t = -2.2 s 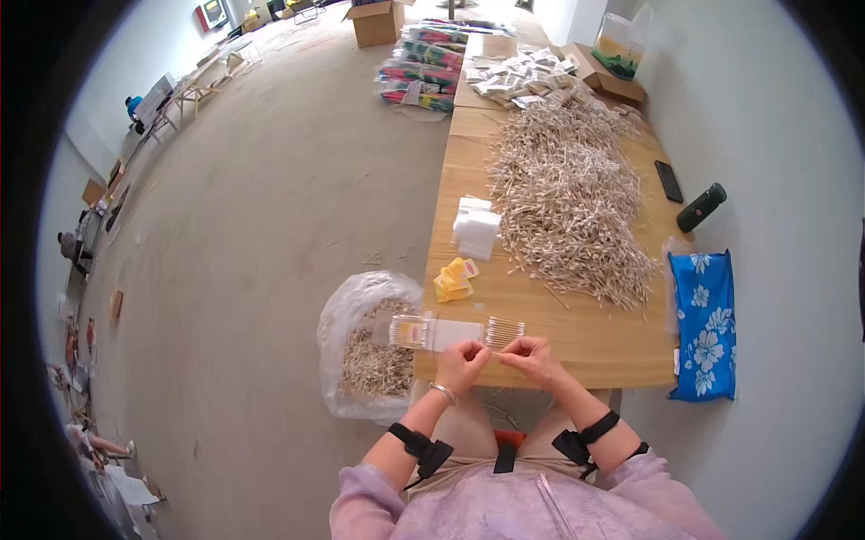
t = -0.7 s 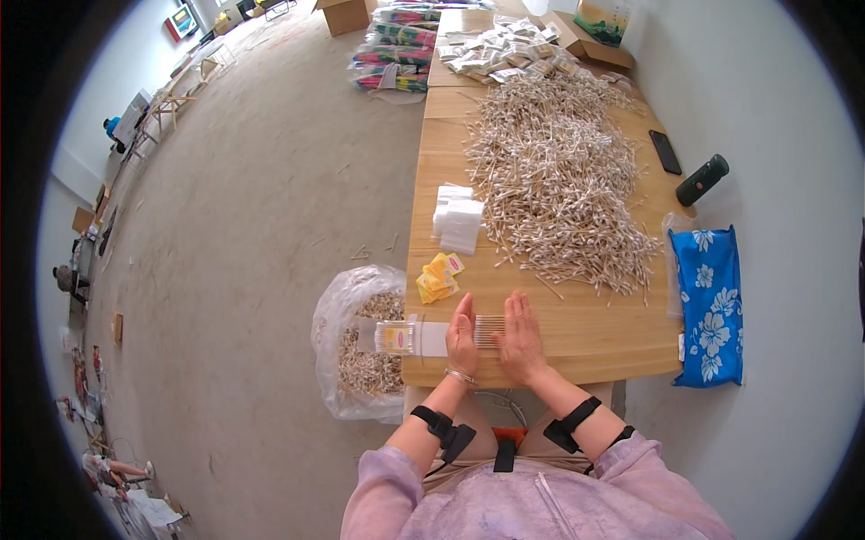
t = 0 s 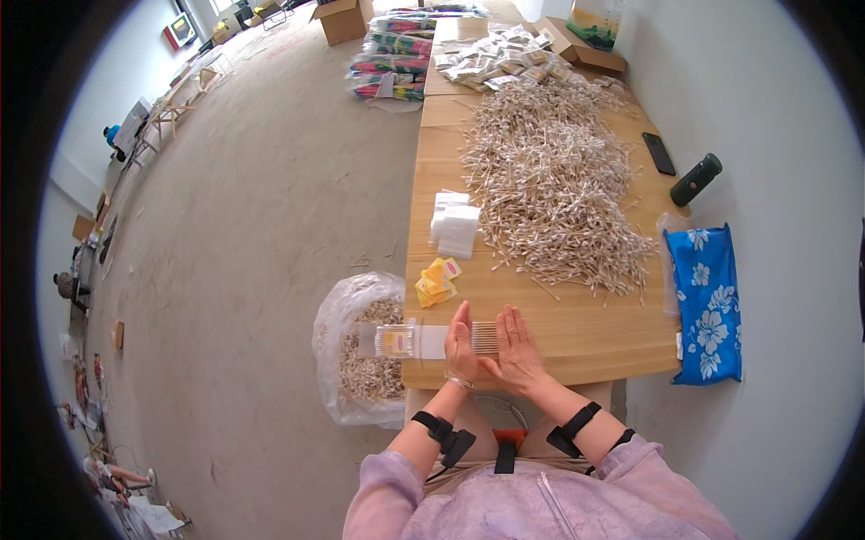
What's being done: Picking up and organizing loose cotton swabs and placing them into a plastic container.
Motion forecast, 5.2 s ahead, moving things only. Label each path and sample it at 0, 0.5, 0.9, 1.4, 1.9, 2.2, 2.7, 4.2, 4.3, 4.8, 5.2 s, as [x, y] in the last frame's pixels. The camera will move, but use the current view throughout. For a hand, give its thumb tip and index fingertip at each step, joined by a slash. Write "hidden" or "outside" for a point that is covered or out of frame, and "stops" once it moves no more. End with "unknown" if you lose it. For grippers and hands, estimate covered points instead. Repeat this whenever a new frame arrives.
bunch of cotton swabs: [485, 337] [482, 339] [482, 336] [483, 335] [483, 334] [484, 334] [484, 335] [487, 339] [486, 342] [479, 342] [448, 340]
left hand: [455, 320]/[463, 303] [473, 333]/[467, 313] [494, 379]/[485, 349] [499, 379]/[484, 342] [497, 372]/[482, 337] [496, 371]/[484, 337] [497, 366]/[482, 331] [480, 357]/[477, 323] [479, 356]/[476, 324] [470, 336]/[464, 314] [435, 328]/[438, 311]
right hand: [481, 361]/[499, 315] [476, 372]/[495, 319] [482, 366]/[498, 317] [483, 365]/[498, 318] [482, 367]/[498, 317] [489, 367]/[498, 318] [486, 366]/[497, 317] [479, 368]/[498, 317] [480, 374]/[496, 324] [476, 375]/[493, 327] [446, 368]/[464, 325]

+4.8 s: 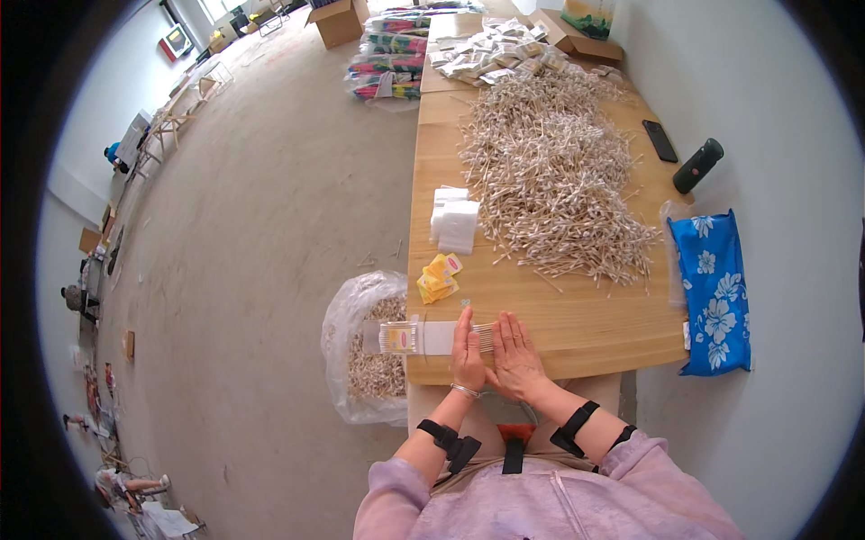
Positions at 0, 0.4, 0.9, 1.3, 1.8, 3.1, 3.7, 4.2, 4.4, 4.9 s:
bunch of cotton swabs: [484, 337] [453, 336] [451, 336] [451, 335] [448, 335] [442, 338] [435, 336] stops
left hand: [474, 331]/[468, 309] [439, 325]/[442, 307] [430, 325]/[435, 306] [431, 324]/[437, 307] [430, 326]/[435, 308] [397, 320]/[403, 333] [399, 319]/[402, 334] [399, 319]/[404, 332] [398, 317]/[403, 331] [385, 319]/[402, 308]
right hand: [482, 371]/[498, 322] [451, 364]/[468, 320] [450, 365]/[466, 320] [452, 366]/[465, 322] [446, 364]/[463, 321] [438, 368]/[454, 321] unknown

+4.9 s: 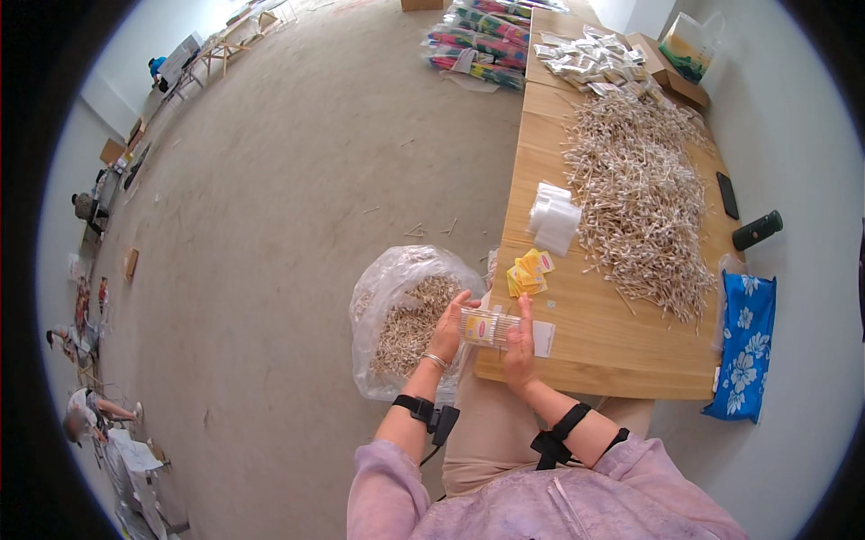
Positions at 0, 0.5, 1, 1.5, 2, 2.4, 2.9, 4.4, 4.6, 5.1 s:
bunch of cotton swabs: [500, 329] [483, 325] hidden hidden hidden hidden hidden hidden hidden hidden
bunch of cotton swabs: hidden hidden hidden [624, 292] [606, 315] [589, 321] [584, 322] [579, 325] [581, 318] [582, 317]
single cotton swab: hidden hidden hidden hidden hidden [580, 304] [575, 305] [396, 332] hidden hidden
left hand: [454, 301]/[468, 292] [461, 305]/[472, 295] [464, 311]/[441, 286] [536, 339]/[536, 299] [572, 337]/[580, 312] [565, 326]/[570, 311] [560, 324]/[561, 314] [399, 336]/[396, 339] [431, 333]/[421, 323] [561, 331]/[567, 315]
right hand: [511, 327]/[522, 298] [482, 327]/[492, 298] [544, 332]/[551, 301] [615, 300]/[625, 284] [623, 326]/[630, 307] [607, 323]/[619, 299] [605, 332]/[606, 321] [614, 331]/[616, 324] [617, 322]/[620, 316] [607, 316]/[608, 309]

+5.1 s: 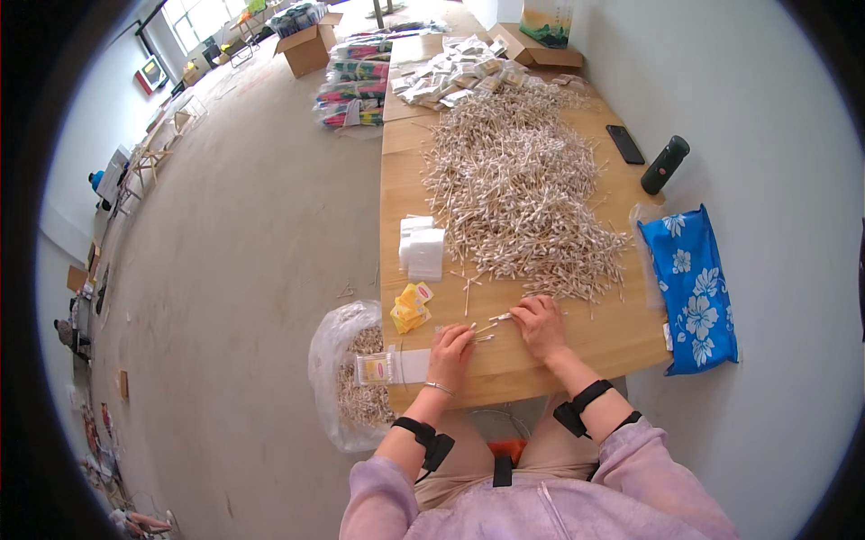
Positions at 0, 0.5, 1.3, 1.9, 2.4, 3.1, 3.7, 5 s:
bunch of cotton swabs: [488, 327] [480, 335] [493, 335] [487, 337] [485, 340] [472, 342] [476, 344] hidden
left hand: [472, 346]/[471, 330] [477, 353]/[476, 340] [481, 349]/[476, 333] [483, 357]/[474, 328] [484, 357]/[476, 330] [468, 362]/[459, 331] [474, 365]/[465, 332] unknown
right hand: [515, 318]/[514, 310] [494, 333]/[490, 320] [542, 327]/[542, 323] [506, 334]/[502, 320] [513, 333]/[511, 312] [500, 348]/[502, 329] [490, 362]/[489, 356] [469, 306]/[477, 296]

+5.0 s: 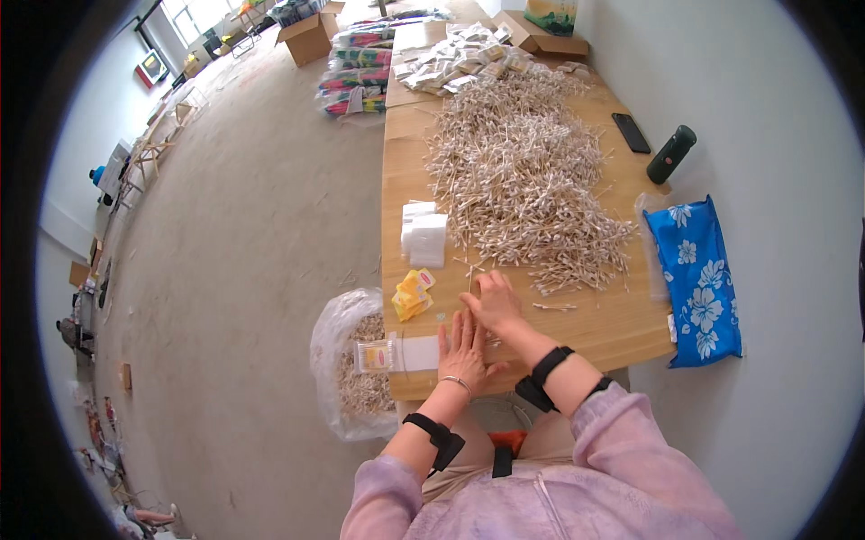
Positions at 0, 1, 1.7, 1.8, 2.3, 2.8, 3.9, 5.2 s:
single cotton swab: hidden hidden hidden hidden hidden hidden [471, 327] [363, 392]
right hand: [470, 294]/[478, 283] [476, 378]/[490, 331] [470, 388]/[479, 341] [471, 388]/[478, 343] [487, 332]/[489, 327] [485, 331]/[485, 329] [488, 330]/[489, 328] [490, 315]/[488, 313]

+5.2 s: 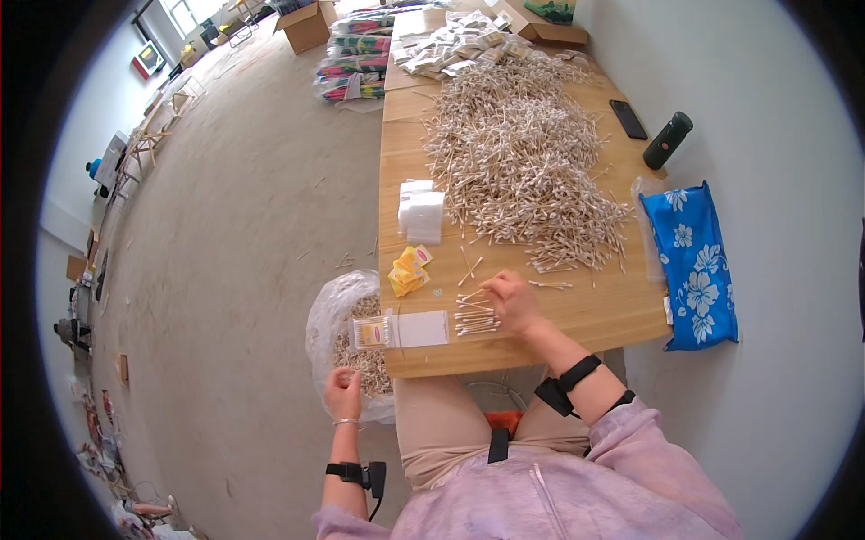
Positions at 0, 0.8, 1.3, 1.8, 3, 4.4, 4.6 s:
left hand: [357, 371]/[353, 372] [472, 336]/[466, 308] [473, 330]/[467, 307] [447, 316]/[449, 317] [460, 328]/[460, 308] [458, 318]/[444, 293] [456, 315]/[444, 292]
right hand: [487, 294]/[485, 292] [492, 301]/[491, 299] [505, 303]/[503, 298] [484, 312]/[478, 305] [497, 318]/[497, 316] [489, 317]/[485, 293] [467, 342]/[480, 299]

